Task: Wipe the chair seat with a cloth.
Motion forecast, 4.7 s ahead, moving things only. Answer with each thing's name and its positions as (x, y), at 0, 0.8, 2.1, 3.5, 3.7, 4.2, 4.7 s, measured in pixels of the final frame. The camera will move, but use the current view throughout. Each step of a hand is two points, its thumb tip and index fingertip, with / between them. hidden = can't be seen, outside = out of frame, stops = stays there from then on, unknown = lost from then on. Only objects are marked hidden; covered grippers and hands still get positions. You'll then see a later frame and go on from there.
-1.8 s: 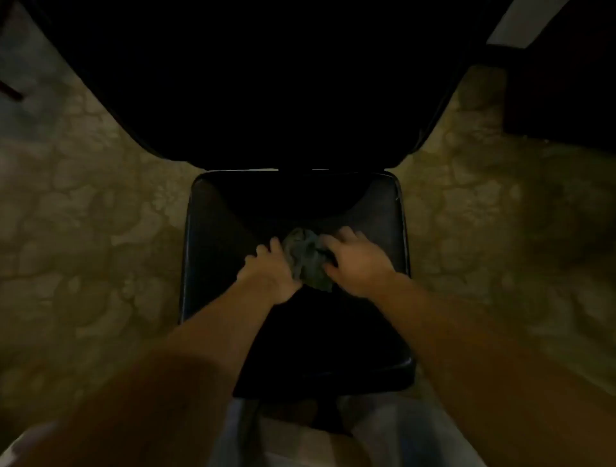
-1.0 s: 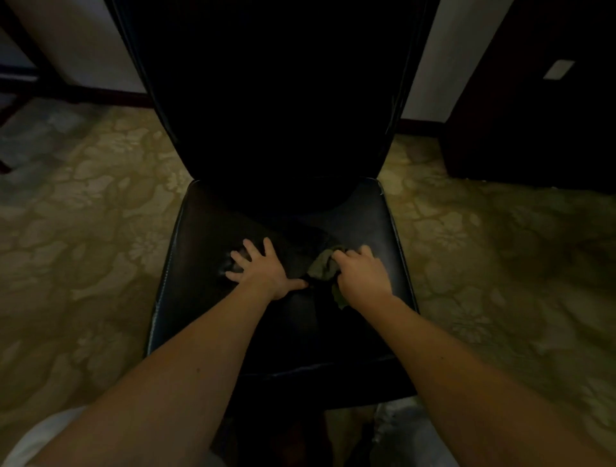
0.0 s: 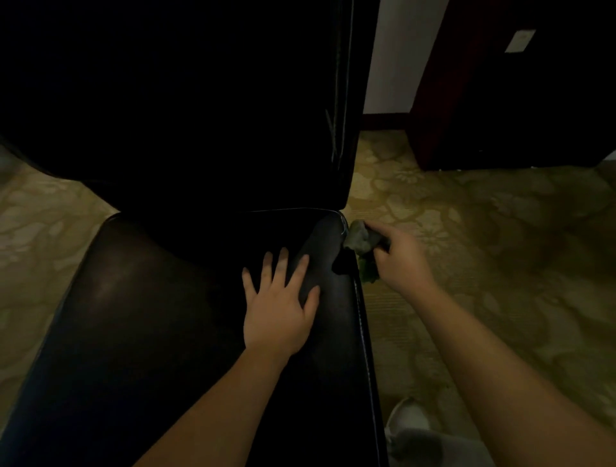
green cleaning cloth: (362, 245) (345, 229) (349, 231) (354, 245) stops
black leather swivel chair: (214, 260) (217, 263) (219, 263) (226, 262) stops
right hand: (376, 248)/(365, 217) (347, 232)/(346, 220) (356, 232)/(343, 226) (359, 248)/(349, 232) (359, 240)/(344, 227) (359, 247)/(347, 231) (359, 245)/(347, 231)

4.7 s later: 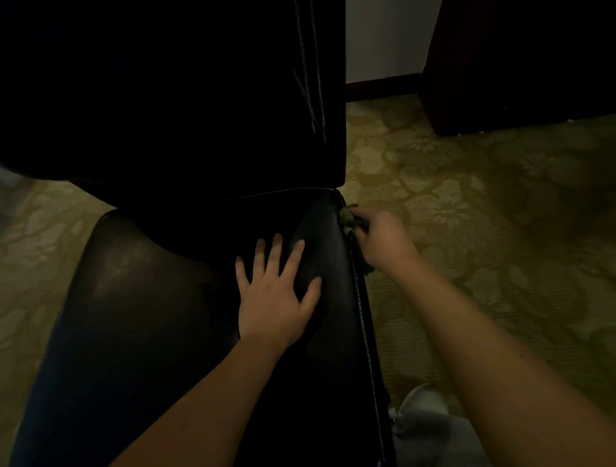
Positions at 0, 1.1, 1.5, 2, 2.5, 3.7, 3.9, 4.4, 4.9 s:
right hand: (356, 225)/(342, 211) (349, 222)/(338, 205) (353, 228)/(338, 205) (350, 222)/(336, 206) (347, 227)/(334, 215) (350, 228)/(338, 213) (350, 237)/(339, 224) (348, 238)/(341, 222) (348, 234)/(342, 219)

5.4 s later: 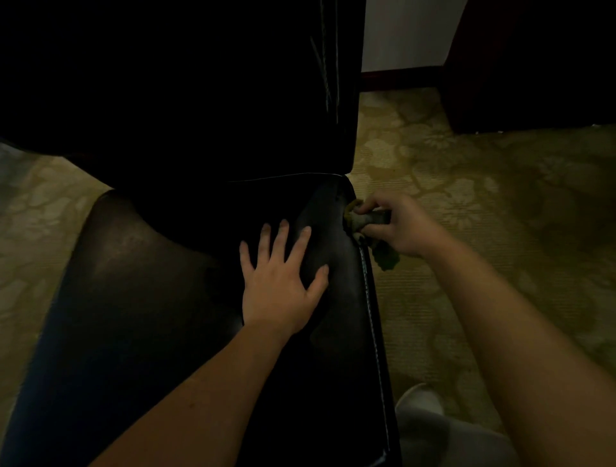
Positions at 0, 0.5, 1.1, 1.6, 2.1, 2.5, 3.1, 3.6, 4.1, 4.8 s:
green cleaning cloth: (364, 223) (363, 226) (366, 248) (369, 250) (368, 251) (360, 227) (354, 233) (347, 228) (353, 238) (364, 254)
black leather swivel chair: (217, 236) (213, 236) (202, 247) (203, 251) (207, 250) (209, 248) (205, 247) (205, 248) (207, 249) (212, 249)
left hand: (323, 263)/(305, 226) (322, 261)/(303, 225) (327, 285)/(311, 236) (333, 324)/(318, 273) (330, 322)/(319, 274) (329, 319)/(319, 273) (329, 314)/(318, 269) stops
right hand: (361, 230)/(357, 215) (360, 232)/(361, 220) (364, 254)/(357, 237) (368, 255)/(362, 239) (366, 256)/(359, 241) (358, 233)/(358, 210) (356, 240)/(351, 220) (351, 235)/(344, 217) (354, 245)/(346, 226) (364, 261)/(356, 245)

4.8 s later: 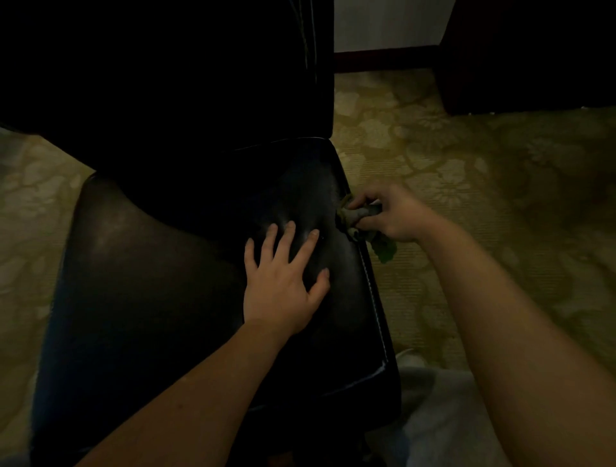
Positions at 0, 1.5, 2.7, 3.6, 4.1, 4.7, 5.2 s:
left hand: (324, 267)/(312, 229) (325, 259)/(312, 223) (326, 258)/(321, 222) (326, 258)/(320, 223) (327, 256)/(319, 223) (328, 247)/(317, 213) (328, 247)/(317, 212)

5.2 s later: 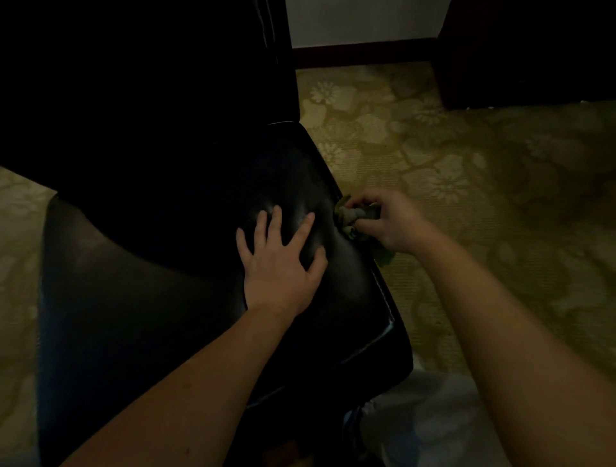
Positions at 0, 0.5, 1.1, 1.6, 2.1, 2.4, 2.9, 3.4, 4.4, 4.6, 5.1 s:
green cleaning cloth: (350, 217) (352, 216) (350, 211) (356, 217) (361, 245) (368, 262) (372, 266) (364, 248) (370, 258) (367, 253) (367, 247)
black leather swivel chair: (196, 210) (197, 208) (194, 211) (190, 215) (179, 226) (180, 227) (192, 223) (191, 222) (196, 220) (194, 221) (191, 224)
left hand: (320, 246)/(308, 210) (320, 245)/(308, 209) (321, 241)/(308, 207) (327, 243)/(309, 207) (322, 301)/(308, 259) (309, 316)/(280, 310) (313, 328)/(298, 261) (305, 344)/(304, 262) (305, 342)/(305, 261) (305, 341)/(304, 261) (308, 338)/(305, 257)
right hand: (351, 224)/(343, 209) (351, 225)/(344, 208) (350, 218)/(345, 197) (353, 227)/(350, 206) (362, 256)/(357, 233) (368, 274)/(358, 254) (371, 273)/(362, 254) (364, 255)/(357, 235) (373, 265)/(364, 245) (369, 259)/(361, 243) (367, 259)/(359, 241)

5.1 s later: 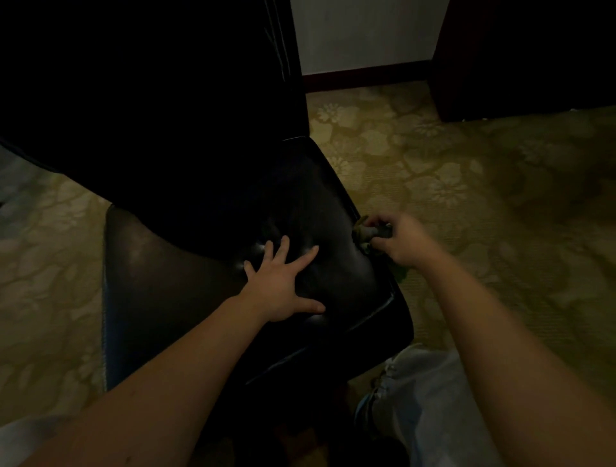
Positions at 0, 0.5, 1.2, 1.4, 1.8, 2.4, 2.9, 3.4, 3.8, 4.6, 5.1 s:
green cleaning cloth: (369, 234) (369, 231) (375, 234) (368, 228) (375, 234) (368, 224) (371, 226) (378, 232) (383, 236) (393, 233) (397, 230)
left hand: (322, 308)/(318, 243) (325, 304)/(318, 241) (331, 296)/(318, 236) (331, 295)/(317, 235) (332, 292)/(317, 233) (336, 286)/(317, 229) (336, 286)/(318, 228) (335, 288)/(317, 230) (336, 287)/(320, 229) (340, 278)/(318, 222) (342, 270)/(317, 217)
right hand: (370, 244)/(362, 229) (372, 237)/(364, 222) (378, 242)/(371, 229) (373, 236)/(363, 222) (379, 238)/(369, 226) (376, 234)/(362, 220) (379, 234)/(365, 220) (385, 238)/(371, 225) (388, 241)/(376, 232) (391, 234)/(388, 231) (398, 233)/(392, 228)

